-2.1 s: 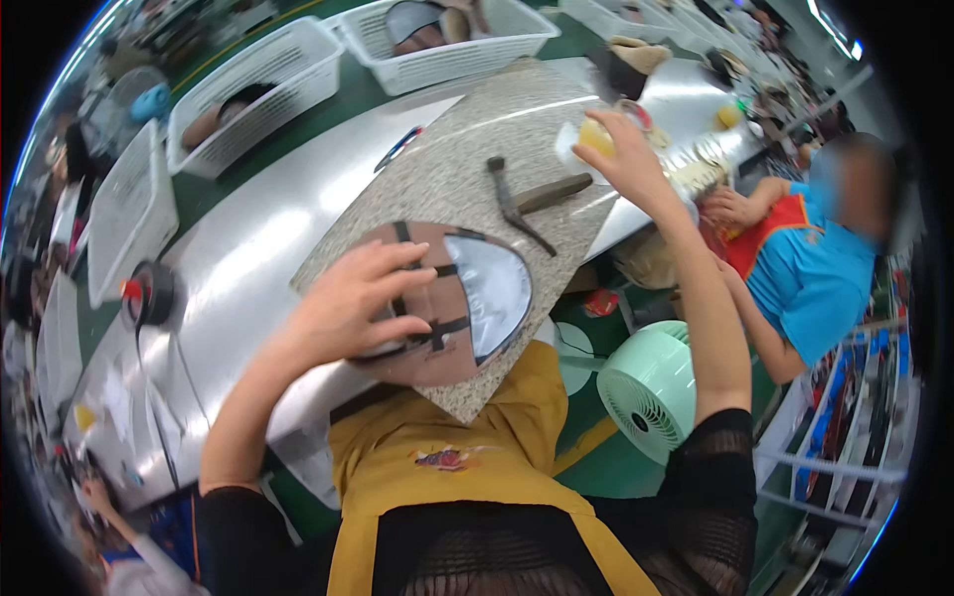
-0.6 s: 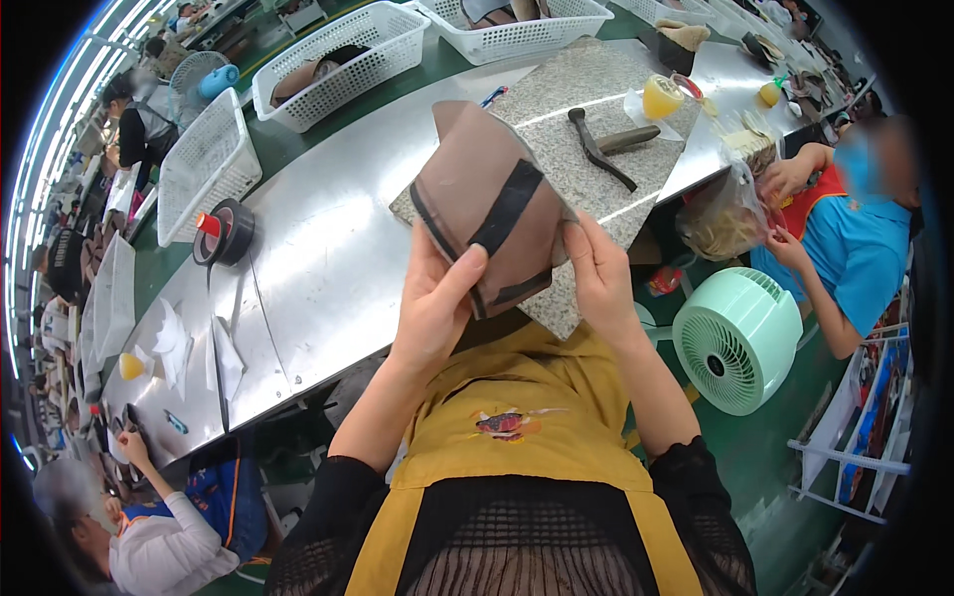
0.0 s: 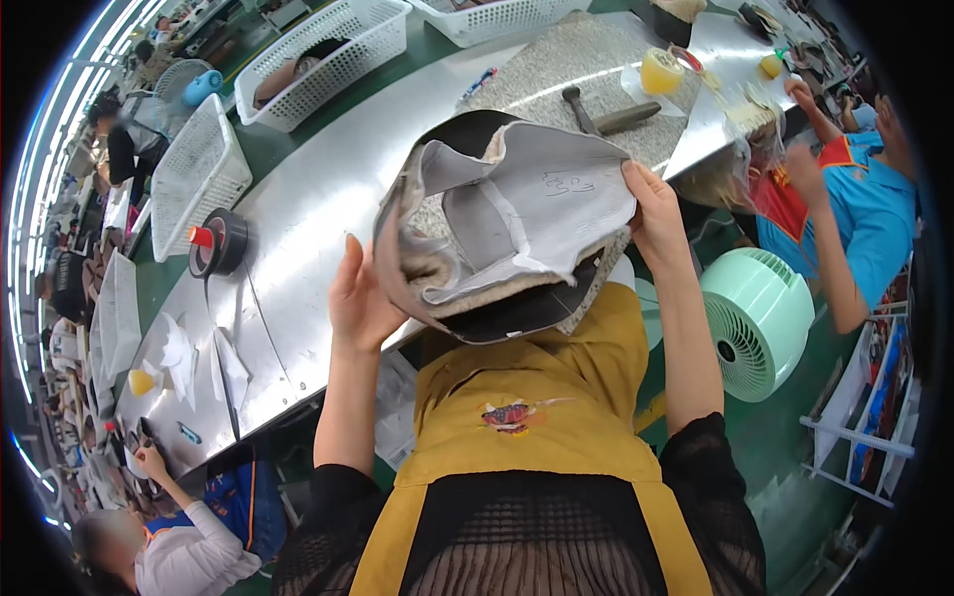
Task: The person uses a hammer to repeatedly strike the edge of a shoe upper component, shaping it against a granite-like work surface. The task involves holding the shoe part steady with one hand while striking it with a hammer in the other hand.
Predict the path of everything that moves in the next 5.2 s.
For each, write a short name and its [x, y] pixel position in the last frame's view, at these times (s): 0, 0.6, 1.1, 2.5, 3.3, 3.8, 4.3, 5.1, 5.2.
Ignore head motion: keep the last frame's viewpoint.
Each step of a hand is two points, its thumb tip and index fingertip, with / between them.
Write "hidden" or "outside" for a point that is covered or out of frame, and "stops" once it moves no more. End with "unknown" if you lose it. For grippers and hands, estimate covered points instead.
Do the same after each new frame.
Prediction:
brown leather shoe upper with black tape: [499, 226] [511, 251] [594, 382] [574, 363] [588, 335] [593, 333] stops
dark metal cobbler's hammer: [599, 125] [599, 125] [599, 125] [599, 125] [599, 125] [599, 125] [599, 152] [646, 290] [653, 292]
left hand: [345, 238]/[401, 211] [389, 250]/[431, 244] [612, 363]/[631, 341] [543, 354]/[541, 340] [576, 305]/[581, 297] [574, 311]/[586, 299] [569, 322]/[587, 306] [563, 315]/[578, 302] [568, 315]/[570, 309]
right hand: [628, 165]/[607, 165] [612, 327]/[593, 318] [668, 302]/[640, 315] [597, 336]/[602, 328] [601, 292]/[603, 287] [641, 153]/[624, 127] [611, 137]/[601, 121] [641, 311]/[635, 290] [640, 316]/[633, 292]

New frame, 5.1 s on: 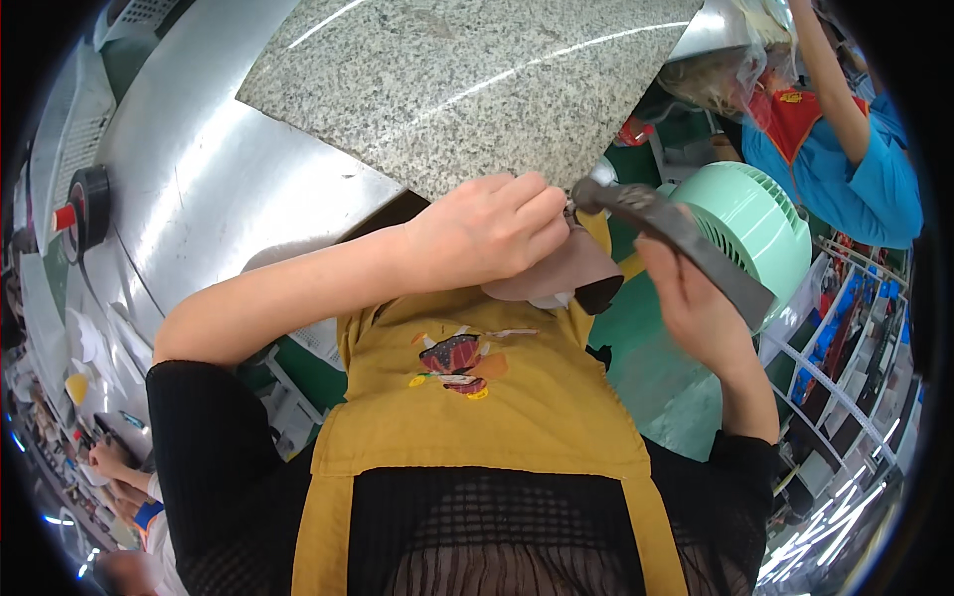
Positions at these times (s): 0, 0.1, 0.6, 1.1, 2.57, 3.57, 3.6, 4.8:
brown leather shoe upper with black tape: [566, 268] [569, 266] [561, 263] [563, 263] [549, 260] [536, 264] [537, 263] [550, 261]
dark metal cobbler's hammer: [671, 243] [680, 248] [653, 252] [660, 242] [633, 261] [608, 253] [610, 249] [657, 248]
left hand: [520, 227]/[544, 213] [528, 229]/[531, 223] [506, 234]/[542, 215] [516, 227]/[539, 212] [491, 232]/[514, 218] [471, 244]/[491, 229] [471, 245]/[491, 230] [503, 231]/[521, 218]
right hand: [642, 250]/[636, 216] [639, 254]/[633, 219] [623, 260]/[615, 233] [624, 267]/[613, 214] [607, 271]/[585, 228] [599, 266]/[580, 222] [601, 262]/[582, 218] [631, 268]/[619, 228]

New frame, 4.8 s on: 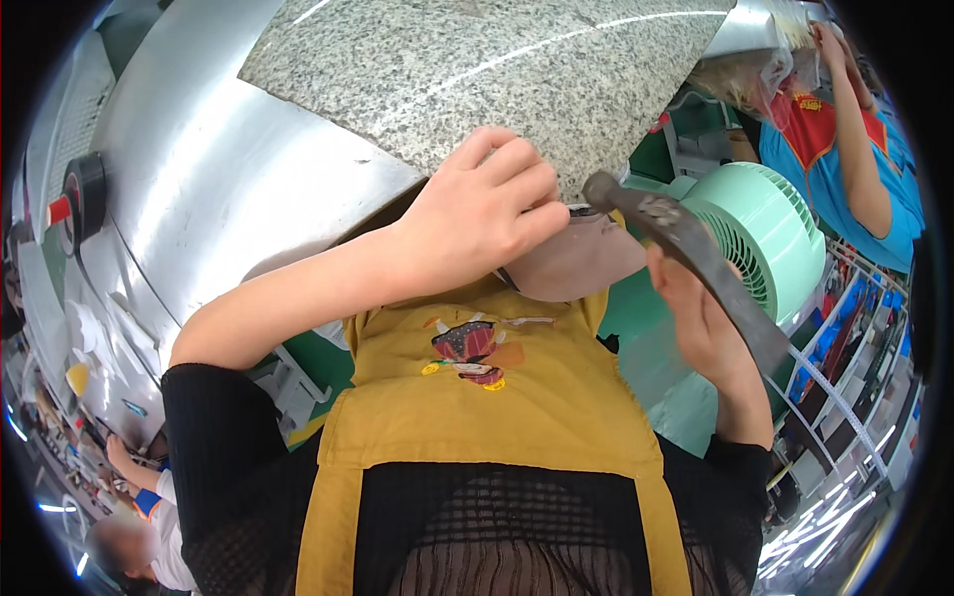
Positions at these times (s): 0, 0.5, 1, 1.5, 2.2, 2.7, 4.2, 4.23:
brown leather shoe upper with black tape: [574, 256] [561, 269] [548, 266] [550, 261] [545, 262] [555, 261] [575, 264] [573, 266]
dark metal cobbler's hammer: [689, 256] [642, 283] [634, 288] [645, 275] [630, 269] [677, 257] [644, 278] [642, 283]
left hand: [526, 222]/[546, 210] [526, 225]/[549, 213] [508, 226]/[537, 212] [489, 229]/[517, 211] [495, 222]/[519, 205] [485, 230]/[510, 218] [521, 236]/[546, 217] [520, 235]/[545, 216]
right hand: [657, 271]/[648, 229] [619, 280]/[610, 229] [625, 281]/[608, 244] [617, 277]/[607, 235] [608, 270]/[594, 229] [631, 292]/[609, 224] [631, 280]/[611, 229] [633, 279]/[613, 225]

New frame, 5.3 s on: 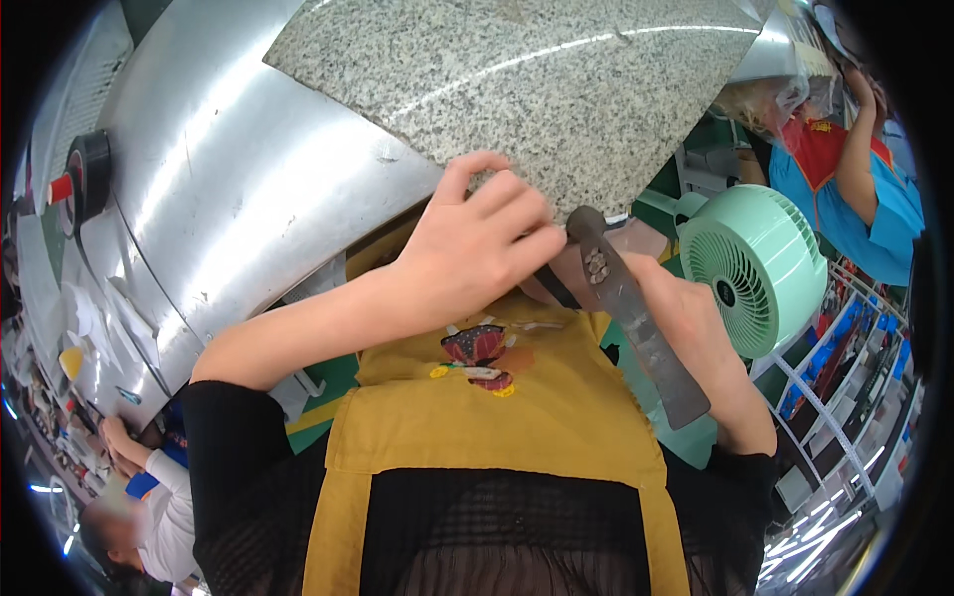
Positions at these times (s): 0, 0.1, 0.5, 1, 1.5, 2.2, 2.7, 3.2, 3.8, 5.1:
dark metal cobbler's hammer: [634, 310] [646, 298] [647, 298] [713, 271] [661, 293] [630, 309] [637, 296] [647, 286] [711, 251] [711, 254]
left hand: [526, 244]/[550, 232] [519, 242]/[542, 229] [520, 250]/[545, 232] [550, 228]/[560, 223] [528, 242]/[555, 230] [524, 239]/[546, 228] [518, 239]/[537, 226] [515, 246]/[527, 238] [536, 250]/[538, 233] [539, 230]/[575, 220]
right hand: [620, 304]/[610, 252] [625, 299]/[615, 248] [623, 307]/[610, 246] [659, 286]/[653, 237] [645, 287]/[639, 255] [619, 302]/[609, 248] [618, 299]/[607, 246] [618, 307]/[604, 249] [685, 261]/[652, 239] [669, 269]/[660, 233]

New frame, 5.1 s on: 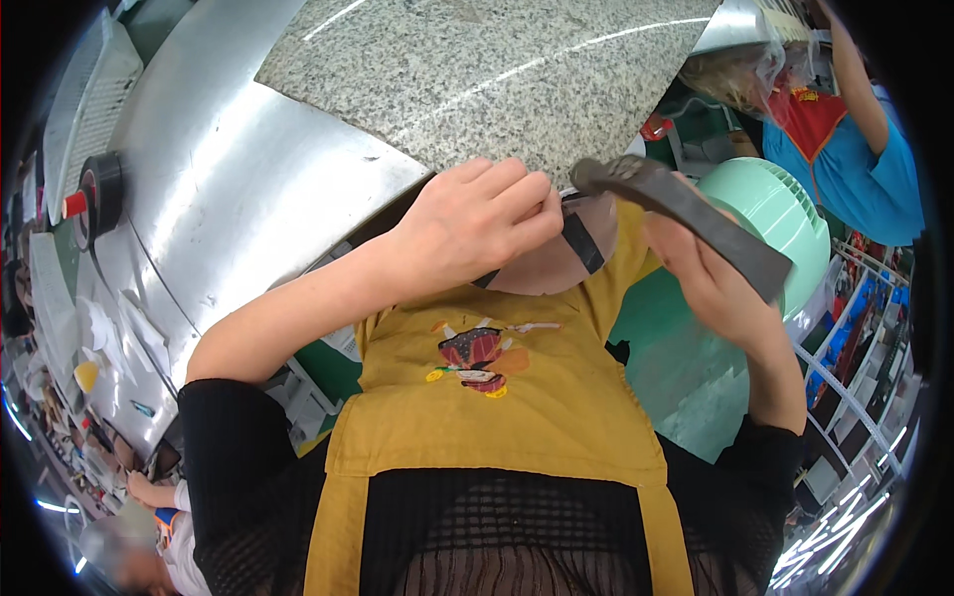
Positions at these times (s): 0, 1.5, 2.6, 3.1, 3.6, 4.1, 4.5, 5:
brown leather shoe upper with black tape: [559, 249] [554, 250] [547, 252] [538, 255] [544, 281] [553, 256] [552, 257] [543, 259]
dark metal cobbler's hammer: [687, 213] [656, 244] [668, 241] [644, 273] [710, 225] [684, 254] [658, 259] [639, 266]
left hand: [520, 216]/[552, 202] [502, 226]/[529, 207] [486, 230]/[517, 210] [488, 228]/[508, 211] [545, 232]/[544, 219] [525, 223]/[549, 201] [518, 217]/[545, 201] [506, 227]/[536, 209]
right hand: [646, 234]/[632, 199] [621, 256]/[610, 221] [615, 267]/[597, 210] [598, 284]/[581, 225] [686, 229]/[653, 230] [643, 267]/[635, 220] [631, 263]/[618, 215] [622, 270]/[600, 223]

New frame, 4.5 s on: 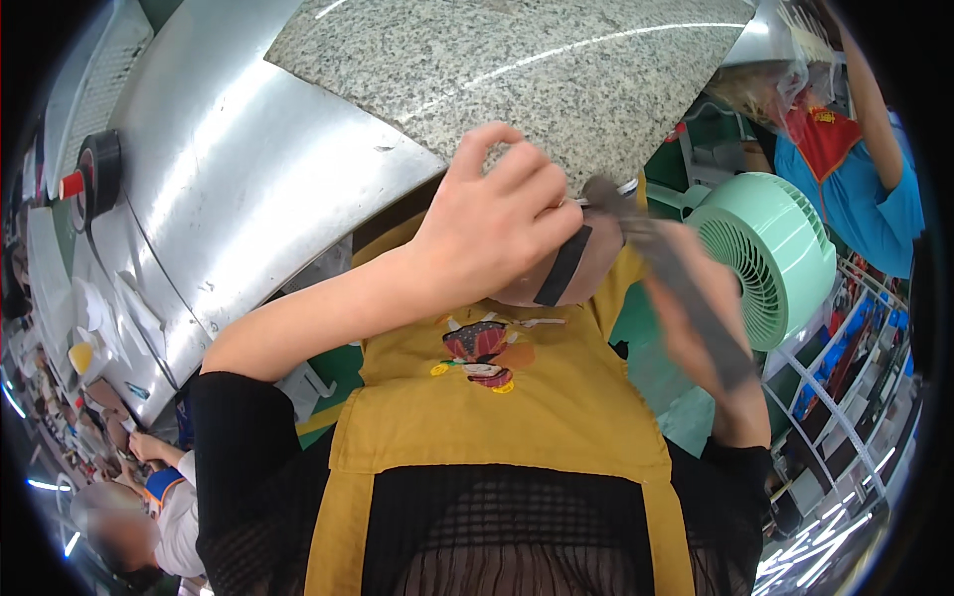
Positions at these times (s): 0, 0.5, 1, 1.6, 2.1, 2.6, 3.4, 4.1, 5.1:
brown leather shoe upper with black tape: [563, 262] [555, 264] [551, 262] [544, 265] [544, 269] [548, 308] [563, 265] [557, 270] [556, 276]
dark metal cobbler's hammer: [671, 273] [651, 278] [666, 263] [641, 274] [646, 282] [655, 252] [692, 260] [664, 269] [646, 277]
left hand: [531, 219]/[560, 205] [518, 229]/[551, 213] [506, 228]/[533, 215] [511, 223]/[531, 213] [527, 221]/[545, 210] [550, 262]/[566, 249] [537, 228]/[560, 209] [523, 235]/[555, 215] [519, 245]/[548, 221]
right hand: [642, 274]/[634, 225] [633, 281]/[615, 232] [631, 276]/[618, 223] [609, 284]/[596, 234] [625, 273]/[619, 235] [600, 264]/[618, 229] [649, 272]/[651, 226] [632, 266]/[632, 230] [620, 279]/[607, 229]

